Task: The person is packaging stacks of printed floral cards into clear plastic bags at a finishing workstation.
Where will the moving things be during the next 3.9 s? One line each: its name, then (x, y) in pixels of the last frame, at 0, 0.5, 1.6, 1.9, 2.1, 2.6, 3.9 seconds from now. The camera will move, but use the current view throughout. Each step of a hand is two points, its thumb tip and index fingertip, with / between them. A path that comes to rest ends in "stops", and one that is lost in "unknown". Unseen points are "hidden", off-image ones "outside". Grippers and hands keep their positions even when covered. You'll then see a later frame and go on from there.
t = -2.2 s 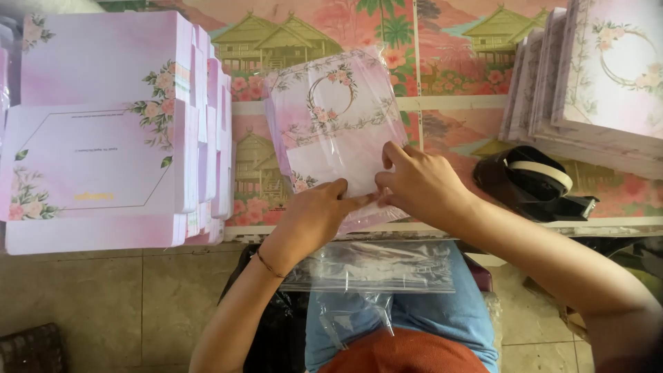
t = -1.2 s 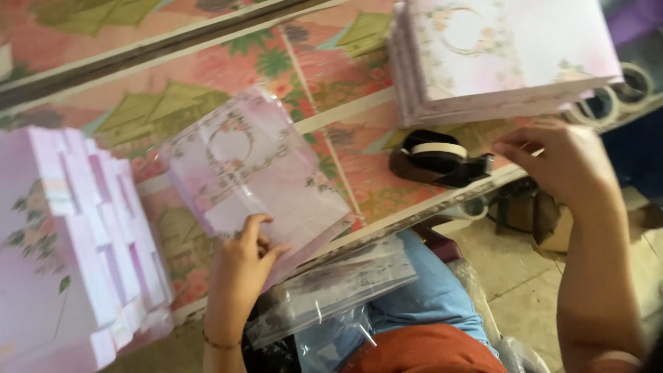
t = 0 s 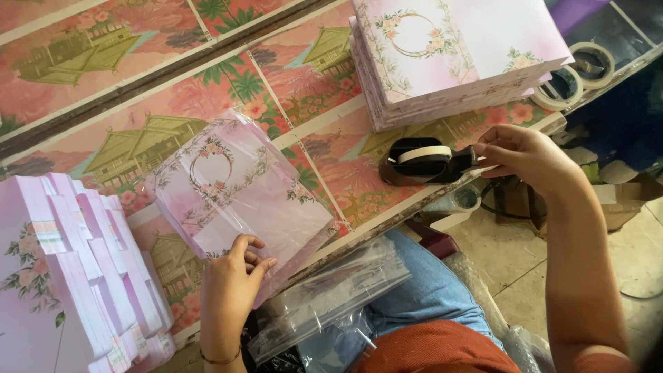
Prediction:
black tape dispenser: (427, 163) (422, 157) (431, 147) (425, 156) stops
left hand: (273, 262)/(263, 250) (273, 262)/(264, 250) (271, 257)/(251, 250) (280, 256)/(247, 247) (274, 262)/(244, 245) stops
right hand: (476, 150)/(478, 154) (503, 159)/(496, 166) (477, 163)/(479, 160) (520, 138)/(499, 118) (326, 230)/(324, 224) (273, 261)/(272, 252) (259, 264)/(253, 231)

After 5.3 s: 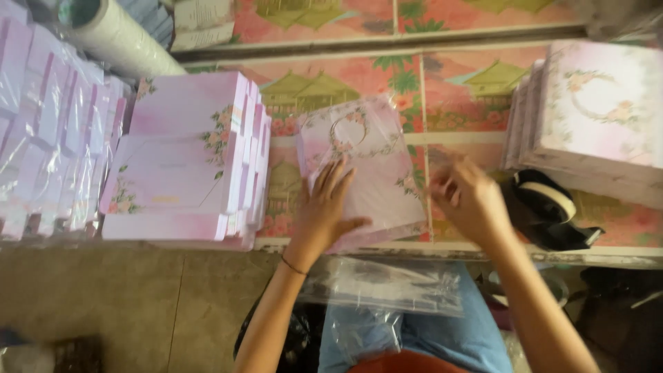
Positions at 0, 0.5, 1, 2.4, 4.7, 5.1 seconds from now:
plastic-wrapped stack of floral cards with ring design: (360, 172) (360, 173) (362, 192) (371, 205) hidden hidden
left hand: (371, 225)/(355, 172) (307, 210)/(290, 191) (305, 232)/(299, 208) (249, 283)/(277, 250) unknown
right hand: (431, 193)/(437, 178) (420, 212)/(422, 193) (421, 249)/(422, 228) (449, 216)/(446, 204) (432, 285)/(442, 290) (443, 302)/(463, 303)

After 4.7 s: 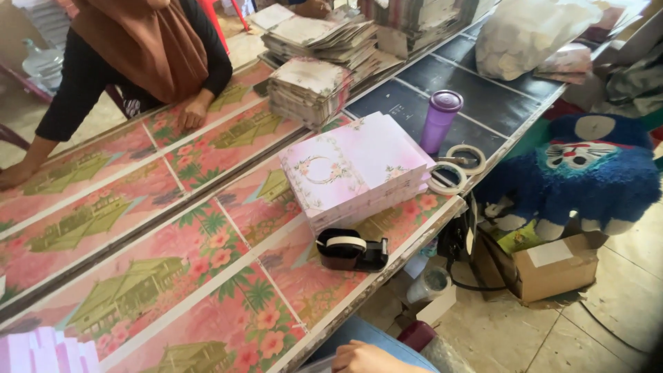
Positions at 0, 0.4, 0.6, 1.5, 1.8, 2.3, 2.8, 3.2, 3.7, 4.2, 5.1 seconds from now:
clear plastic bag: hidden outside outside outside outside outside outside outside (363, 347) (364, 337) outside
right hand: outside outside outside outside outside (339, 363)/(343, 360) outside (344, 355)/(348, 352) (393, 299)/(390, 295) (372, 303)/(364, 299) (370, 359)/(372, 353)

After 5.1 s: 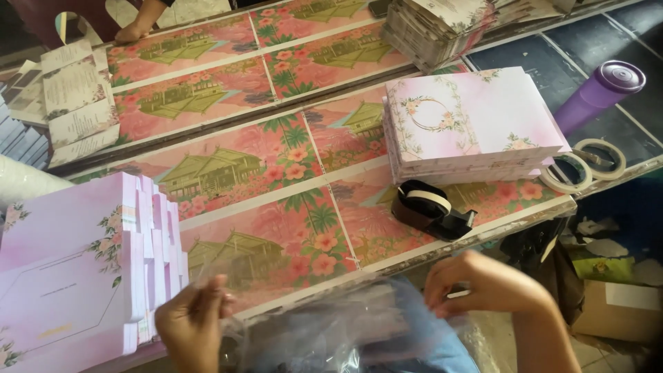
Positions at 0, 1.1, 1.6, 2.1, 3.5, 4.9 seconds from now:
clear plastic bag: (321, 316) (285, 253) (306, 234) (310, 239) (306, 239) (307, 247)
left hand: (221, 284)/(226, 289) (144, 267)/(156, 272) (205, 191)/(161, 178) (287, 242)/(263, 217) (320, 265)/(291, 247) (314, 262)/(287, 244)
right hand: (432, 315)/(431, 311) (411, 235)/(404, 197) (377, 270)/(381, 284) (362, 265)/(360, 270) (328, 253)/(341, 256) (336, 259)/(343, 226)

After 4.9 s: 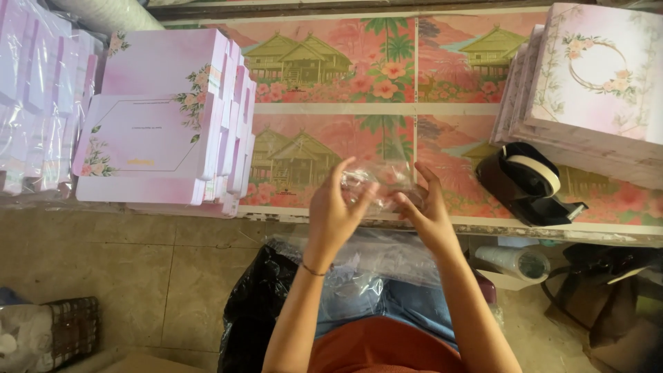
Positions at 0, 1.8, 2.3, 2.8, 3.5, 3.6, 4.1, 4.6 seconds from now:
clear plastic bag: (378, 171) hidden (365, 141) (365, 141) (365, 141) (365, 141) (365, 141) (375, 146)
stack of pink floral cards with hexagon design: (147, 114) (257, 128) (404, 263) (416, 153) (376, 203) (374, 209) (500, 242) (540, 282)
left hand: (377, 189)/(355, 162) outside outside (299, 154)/(303, 145) (285, 191)/(281, 159) (265, 186)/(278, 167) (350, 126)/(341, 98) (357, 153)/(325, 135)
right hand: (399, 195)/(417, 164) (472, 186)/(360, 237) (535, 245)/(499, 226) (519, 215)/(505, 183) (429, 225)/(453, 165) (429, 235)/(445, 175) (549, 306)/(549, 283) (631, 372)/(625, 350)

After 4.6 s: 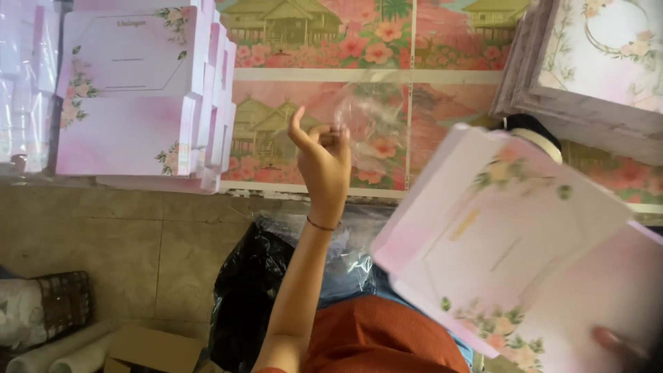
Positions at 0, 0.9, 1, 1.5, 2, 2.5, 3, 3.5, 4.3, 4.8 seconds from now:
clear plastic bag: (363, 124) (294, 89) (292, 90) (282, 109) (291, 94) (287, 78) (293, 90) (292, 99) (292, 109) (322, 133)
stack of pink floral cards with hexagon design: (528, 264) (409, 203) (414, 194) (417, 193) (400, 201) (398, 204) (409, 199) (414, 192) (406, 197) (401, 197)
left hand: (342, 132)/(307, 111) (295, 155)/(298, 147) (291, 166)/(288, 155) (332, 205)/(326, 202) (378, 94)/(379, 90) (369, 84)/(378, 90) (391, 109)/(396, 100) (304, 187)/(301, 183) (383, 105)/(382, 97) (419, 167)/(432, 149)
right hand: (610, 353)/(605, 331) (460, 239)/(463, 225) (460, 232)/(464, 217) (449, 233)/(459, 220) (433, 249)/(437, 235) (436, 256)/(438, 238) (442, 245)/(449, 232) (446, 237)/(450, 220) (430, 254)/(438, 238) (424, 253)/(431, 235)

